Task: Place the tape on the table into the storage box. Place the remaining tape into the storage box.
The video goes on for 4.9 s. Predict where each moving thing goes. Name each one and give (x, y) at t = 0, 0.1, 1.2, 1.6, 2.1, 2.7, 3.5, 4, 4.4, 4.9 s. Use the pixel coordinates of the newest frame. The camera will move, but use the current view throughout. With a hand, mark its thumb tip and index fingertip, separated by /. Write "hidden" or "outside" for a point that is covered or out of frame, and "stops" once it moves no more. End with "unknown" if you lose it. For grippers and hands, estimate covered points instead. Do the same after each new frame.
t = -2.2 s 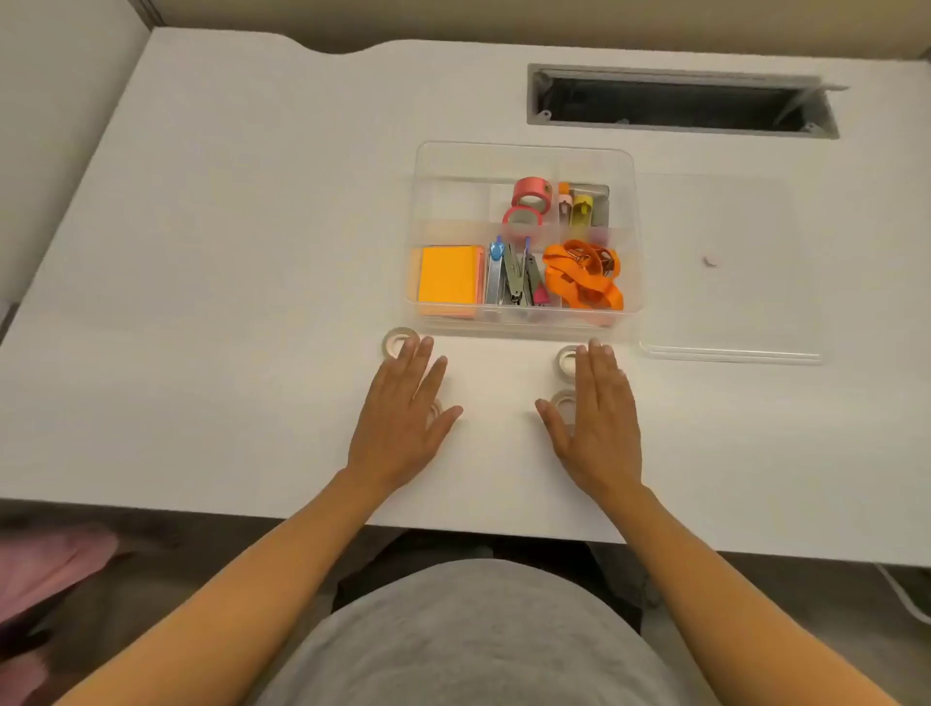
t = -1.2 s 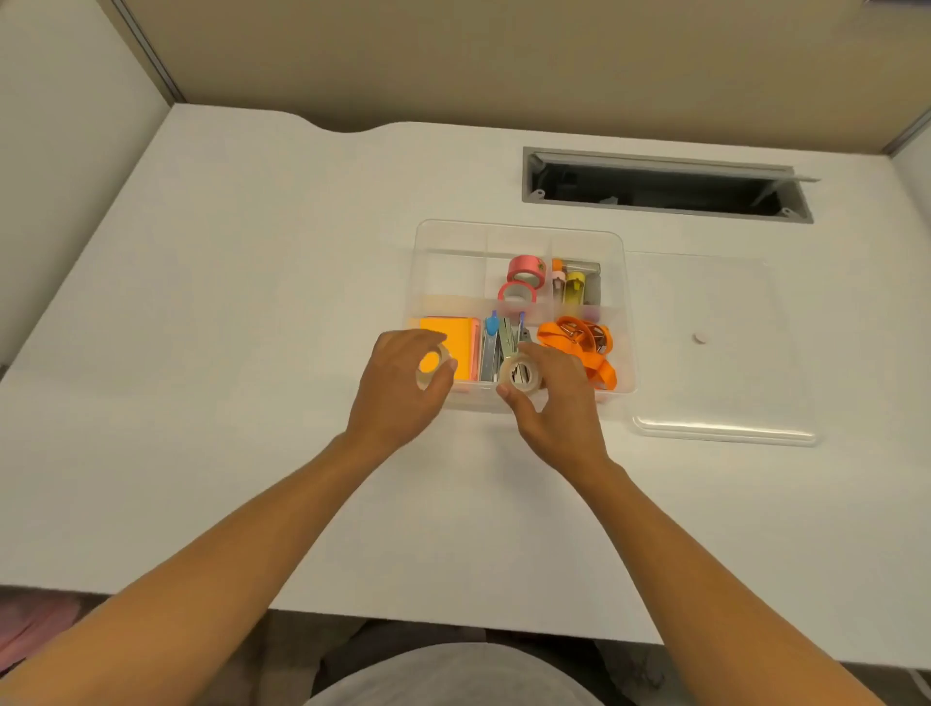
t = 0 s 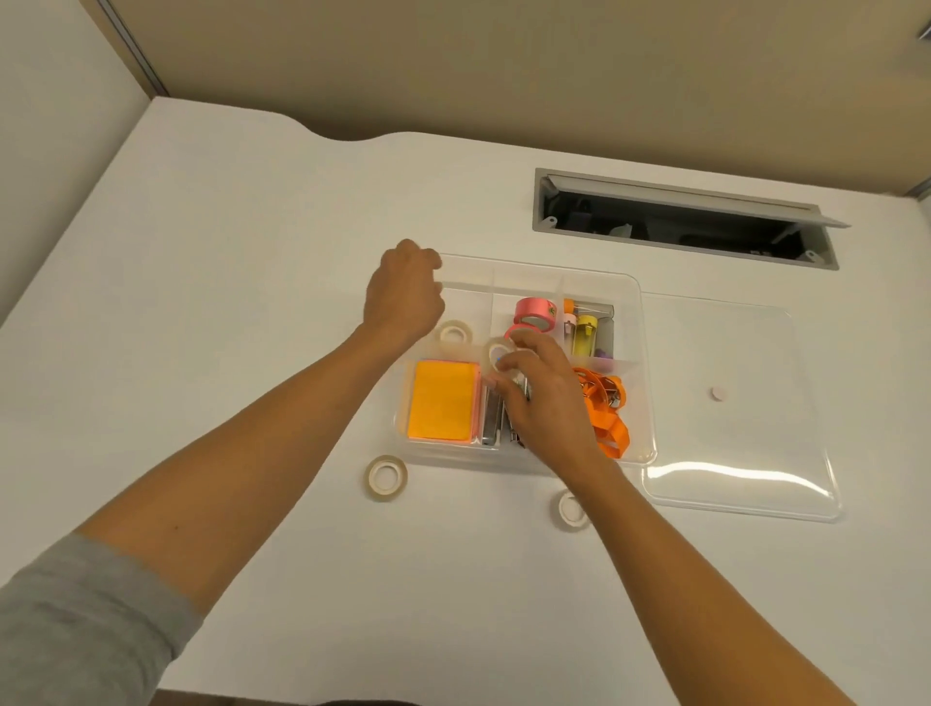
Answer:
small roll of clear tape: (502, 357) (482, 333) (445, 329) stops
small roll of clear tape: (386, 477) (386, 477) (386, 477) (386, 477) (386, 477) (388, 479) (440, 438) (466, 291) (463, 295) (465, 299)
small roll of clear tape: (570, 509) (570, 509) (570, 509) (570, 509) (570, 509) (571, 508) (520, 459) (526, 407) (533, 393) (495, 312)
left hand: (433, 283)/(432, 258) (425, 291)/(413, 264) (418, 310)/(406, 289) (419, 310)/(407, 291) (424, 303)/(398, 287) (392, 504)/(387, 484) (426, 461)/(427, 444) (453, 309)/(456, 291) (451, 307)/(452, 294) (424, 296)/(418, 275)
right hand: (494, 373)/(500, 368) (486, 347)/(490, 342) (464, 334)/(451, 330) (469, 333)/(456, 331) (515, 390)/(510, 373) (574, 542)/(581, 513) (521, 489)/(522, 469) (528, 433)/(531, 412) (536, 418)/(534, 403) (503, 331)/(497, 323)

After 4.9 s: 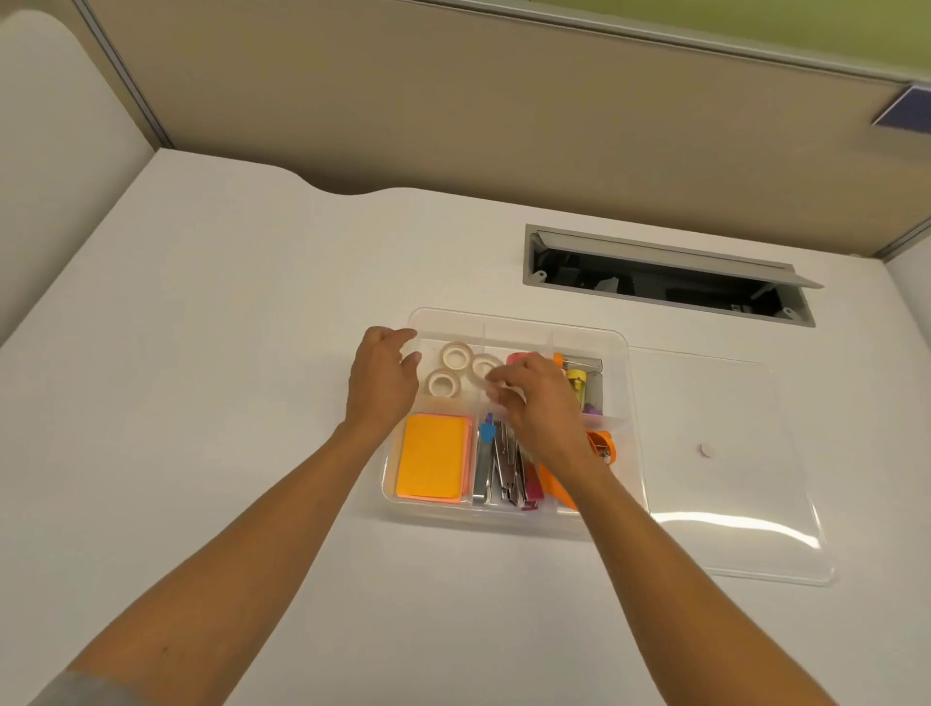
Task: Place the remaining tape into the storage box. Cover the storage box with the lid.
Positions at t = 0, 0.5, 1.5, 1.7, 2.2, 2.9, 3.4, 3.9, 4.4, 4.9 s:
small roll of clear tape: (486, 370) (451, 350) stops
clear plastic lid: (720, 457) (720, 457) (720, 457) (720, 457) (720, 457) (720, 457) (719, 455) (719, 456) (752, 299) (512, 426)
left hand: (416, 351)/(410, 330) (409, 355)/(405, 335) (409, 355)/(406, 334) (410, 354)/(406, 333) (410, 356)/(407, 336) (406, 399)/(386, 376) (396, 451)/(384, 428) (397, 453)/(386, 436) (368, 417)/(364, 422) (284, 398)/(359, 422)
right hand: (494, 389)/(488, 381) (466, 356)/(457, 353) (462, 359)/(457, 360) (463, 358)/(458, 358) (470, 351)/(461, 339) (738, 558)/(755, 553) (720, 585)/(804, 583) (722, 557)/(743, 555) (814, 472)/(824, 474) (682, 486)/(675, 445)

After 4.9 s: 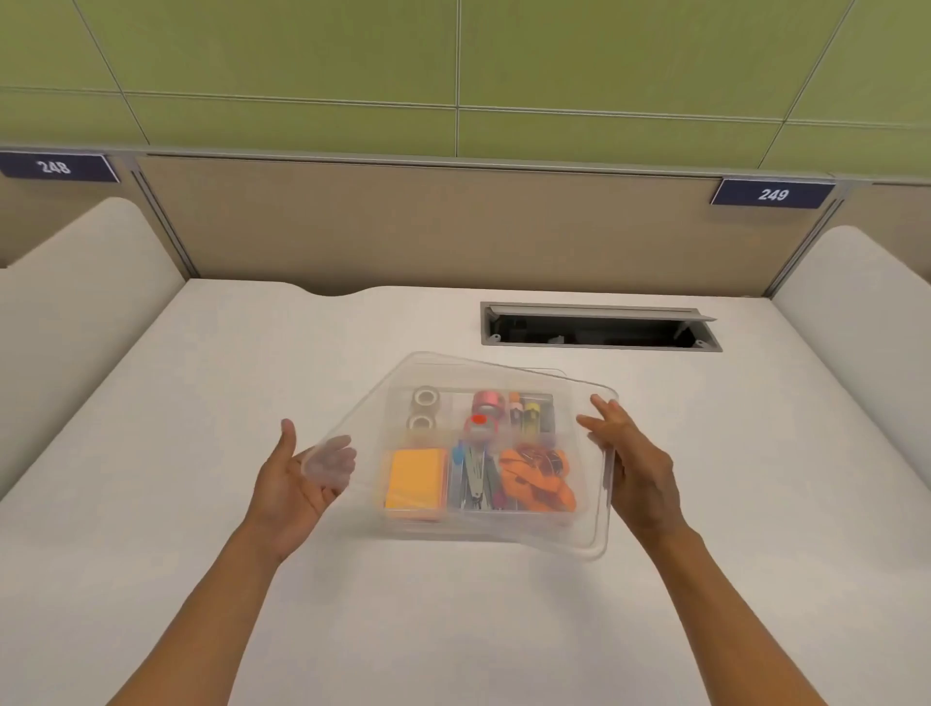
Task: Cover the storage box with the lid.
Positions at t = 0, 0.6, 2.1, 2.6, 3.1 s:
left hand: (294, 421)/(351, 442) (361, 473)/(366, 459) (380, 449)/(373, 421) (389, 425)/(377, 415) (427, 383)/(406, 365)
right hand: (586, 443)/(580, 418) (578, 461)/(588, 421) (578, 433)/(579, 421) (578, 422)/(583, 407) (529, 380)/(552, 362)

